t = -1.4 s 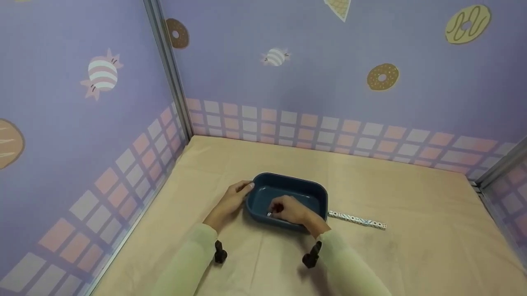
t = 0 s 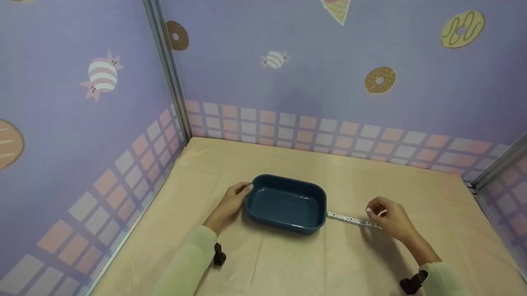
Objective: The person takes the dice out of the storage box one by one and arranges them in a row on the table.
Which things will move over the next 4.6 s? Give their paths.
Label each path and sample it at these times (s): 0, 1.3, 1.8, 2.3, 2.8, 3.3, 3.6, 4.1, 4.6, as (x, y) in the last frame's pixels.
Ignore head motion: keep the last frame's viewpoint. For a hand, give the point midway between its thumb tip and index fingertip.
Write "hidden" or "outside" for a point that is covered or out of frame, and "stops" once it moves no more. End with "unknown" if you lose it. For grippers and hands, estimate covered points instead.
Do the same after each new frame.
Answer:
small white die: (369, 210) (377, 217) (371, 215) (369, 214) (370, 213) (391, 224) (387, 228) stops
right hand: (363, 207) (372, 215) (366, 212) (364, 212) (365, 211) (385, 222) (383, 226) (380, 225) (378, 225)

